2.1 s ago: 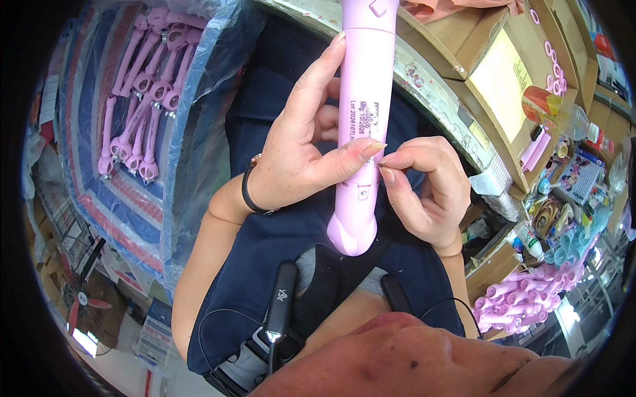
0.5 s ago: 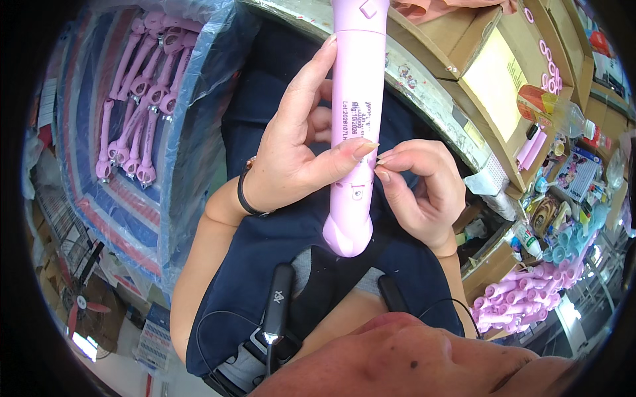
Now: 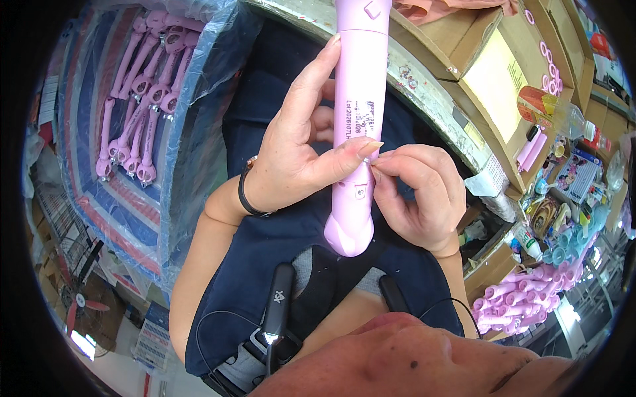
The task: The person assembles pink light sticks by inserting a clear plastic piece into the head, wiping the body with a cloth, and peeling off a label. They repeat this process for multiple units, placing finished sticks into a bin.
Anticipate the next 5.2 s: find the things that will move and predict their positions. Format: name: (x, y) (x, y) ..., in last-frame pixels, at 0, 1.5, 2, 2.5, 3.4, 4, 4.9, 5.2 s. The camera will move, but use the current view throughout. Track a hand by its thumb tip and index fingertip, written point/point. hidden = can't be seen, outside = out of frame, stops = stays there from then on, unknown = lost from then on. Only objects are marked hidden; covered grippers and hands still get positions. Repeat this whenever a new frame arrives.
pink light stick with silver crown: (362, 65) (363, 66) (366, 67) (368, 69) (360, 60) (354, 60) (310, 29) (298, 35)
left hand: (369, 153)/(339, 44) (372, 156)/(339, 44) (369, 158)/(340, 47) (370, 162)/(340, 49) (367, 155)/(328, 40) (364, 161)/(324, 39) (322, 106)/(315, 29) (352, 105)/(326, 40)
right hand: (374, 168)/(386, 158) (379, 167)/(389, 157) (373, 173)/(385, 160) (372, 186)/(381, 175) (379, 198)/(392, 191) (360, 190)/(370, 171) (341, 170)/(356, 101) (339, 157)/(359, 97)

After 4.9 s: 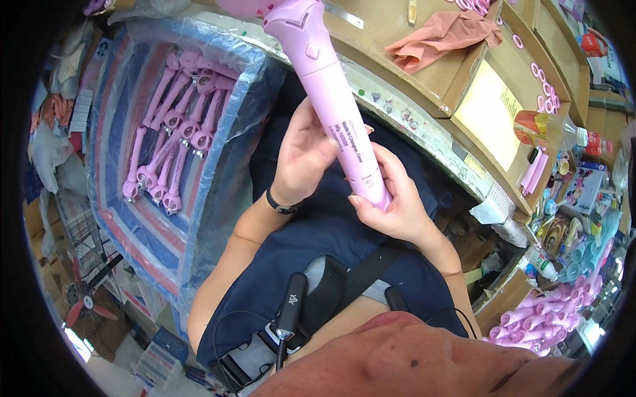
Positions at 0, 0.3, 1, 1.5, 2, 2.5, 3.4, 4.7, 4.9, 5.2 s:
pink light stick with silver crown: (324, 84) (316, 89) (319, 85) (285, 107) (279, 122) (262, 128) (309, 118) (331, 107) (345, 86) (331, 89)
left hand: (334, 145)/(328, 85) (359, 145)/(337, 93) (378, 158)/(350, 99) (224, 94)/(276, 70) (205, 130)/(231, 96) (236, 141)/(271, 97) (308, 113)/(317, 72) (271, 61)/(274, 29) (237, 52)/(243, 26) (287, 44)/(261, 24)
right hand: (353, 200)/(363, 142) (352, 191)/(366, 139) (354, 186)/(374, 136) (364, 196)/(362, 145) (391, 168)/(411, 134) (356, 165)/(370, 132) (350, 163)/(335, 181) (378, 197)/(351, 177) (355, 172)/(359, 140) (365, 154)/(380, 123)

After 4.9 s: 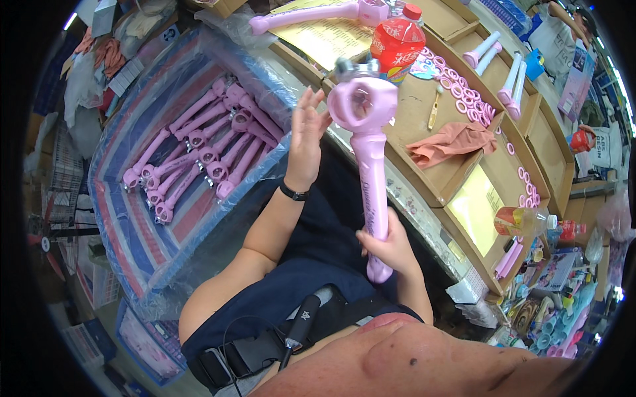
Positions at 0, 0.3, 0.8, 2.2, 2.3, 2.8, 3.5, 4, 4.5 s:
pink light stick with silver crown: (371, 167) (363, 166) (379, 157) (544, 130) stops
pink light stick with silver crown: hidden hidden hidden (269, 173) (268, 171) (173, 153) (389, 186) (400, 192) (423, 193)
salmon pink cloth: (452, 143) (452, 143) (452, 143) (452, 143) (452, 143) (452, 141) (499, 181) (424, 181) (417, 166)
left hand: (308, 112)/(312, 92) (345, 122)/(327, 97) (323, 114)/(314, 80) (272, 185)/(265, 177) (268, 188)/(262, 179) (162, 165)/(161, 146) (379, 197)/(389, 204) (375, 250)/(382, 222) (382, 260)/(390, 228)
right hand: (360, 237)/(368, 213) (370, 225)/(388, 203) (389, 265)/(385, 237) (514, 211)/(516, 206) (502, 194)/(504, 185) (436, 154)/(438, 142) (522, 205)/(527, 183) (422, 175)/(425, 160) (447, 160)/(439, 145)

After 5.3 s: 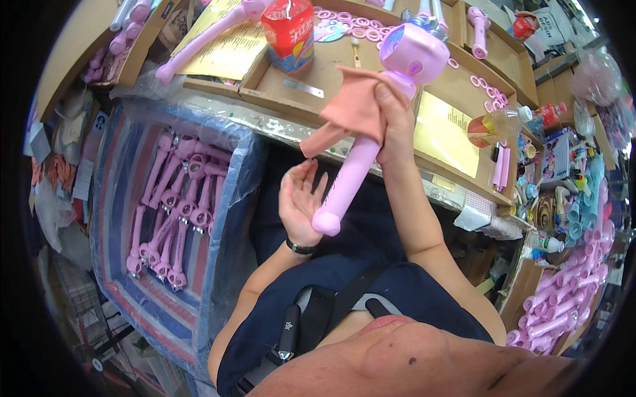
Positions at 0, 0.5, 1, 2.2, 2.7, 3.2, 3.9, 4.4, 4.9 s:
pink light stick with silver crown: (376, 129) (312, 100) (254, 164) (323, 193) (324, 181) (327, 174) (327, 192) (246, 160) (231, 166)
salmon pink cloth: (353, 109) (325, 196) (379, 191) (355, 155) (350, 135) (371, 150) (394, 159) (342, 162) (356, 205)
left hand: (284, 176)/(302, 166) (265, 157)/(287, 119) (187, 183)/(220, 116) (342, 194)/(318, 142) (343, 206)/(332, 181) (337, 209)/(336, 187) (328, 185)/(342, 181) (198, 140)/(254, 123) (173, 148)/(204, 130)
right hand: (379, 95)/(370, 82) (329, 199)/(339, 177) (348, 194)/(352, 178) (369, 108)/(333, 104) (368, 130)/(370, 111) (362, 137)/(349, 119) (351, 150)/(352, 123) (358, 144)/(323, 144) (340, 188)/(327, 182)

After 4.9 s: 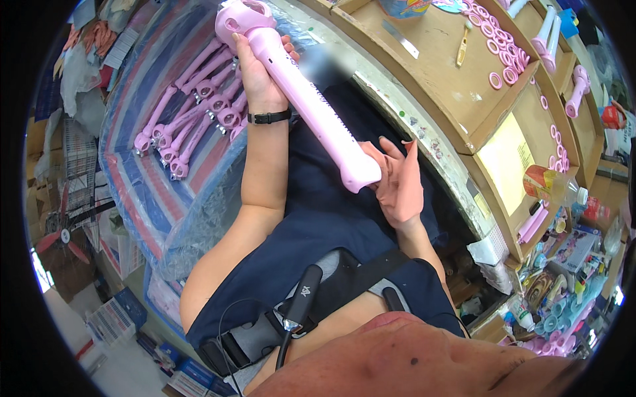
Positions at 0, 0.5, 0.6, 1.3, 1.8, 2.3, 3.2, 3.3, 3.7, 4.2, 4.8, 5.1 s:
pink light stick with silver crown: (288, 79) (284, 83) (281, 89) (289, 71) (273, 93) (282, 88) (380, 99) (383, 100) (387, 106) (389, 109) (373, 98) (375, 100)
salmon pink cloth: (399, 181) (388, 183) (387, 188) (372, 187) (416, 166) (493, 102) (466, 101) stops
left hand: (232, 38)/(275, 32) (235, 45)/(274, 24) (228, 55)/(269, 24) (275, 36)/(264, 34) (232, 61)/(256, 42) (238, 69)/(283, 52) (398, 129)/(385, 86) (398, 132)/(383, 85) (391, 113)/(388, 79) (364, 54)/(356, 29) (342, 48)/(326, 25) (347, 53)/(330, 31)
right hand: (393, 156)/(380, 142) (393, 144)/(344, 152) (392, 146)/(344, 157) (387, 140)/(334, 155) (431, 153)/(422, 131) (488, 94)/(493, 83) (358, 176)/(363, 161) (359, 179)/(360, 165) (368, 192)/(362, 176) (417, 191)/(395, 197) (378, 170)/(398, 150) (374, 176)/(392, 153)

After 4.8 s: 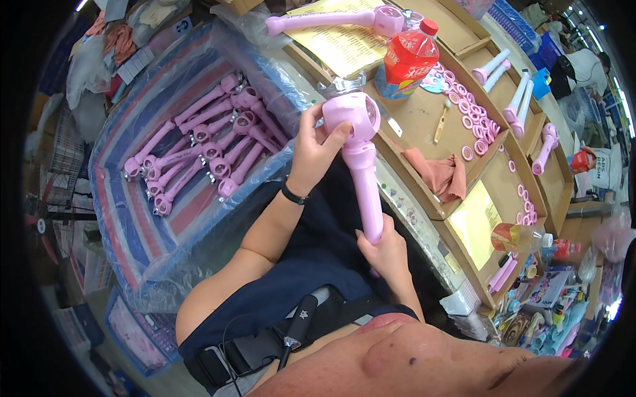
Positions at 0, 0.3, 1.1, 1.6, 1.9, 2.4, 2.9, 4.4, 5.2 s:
pink light stick with silver crown: (362, 171) (363, 173) (294, 165) (300, 175) (306, 173) (306, 173) (299, 162) (346, 176) (371, 182)
clear bottle of amber drink with white cap: (520, 238) (520, 238) (519, 220) (505, 189) stops
small clear printed label: hidden hidden hidden hidden hidden hidden hidden (434, 215) (426, 203)
left hand: (343, 126)/(330, 102) (346, 131)/(332, 108) (259, 153)/(297, 142) (275, 161)/(304, 153) (282, 156)/(310, 150) (284, 153)/(310, 150) (261, 141)/(302, 130) (289, 195)/(310, 137) (307, 195)/(329, 147)
right hand: (360, 233)/(378, 217) (356, 238)/(372, 219) (511, 212)/(540, 218) (477, 213)/(495, 201) (482, 211)/(492, 209) (493, 214)/(498, 207) (494, 214)/(497, 208) (449, 225)/(452, 216) (439, 214)/(442, 207)

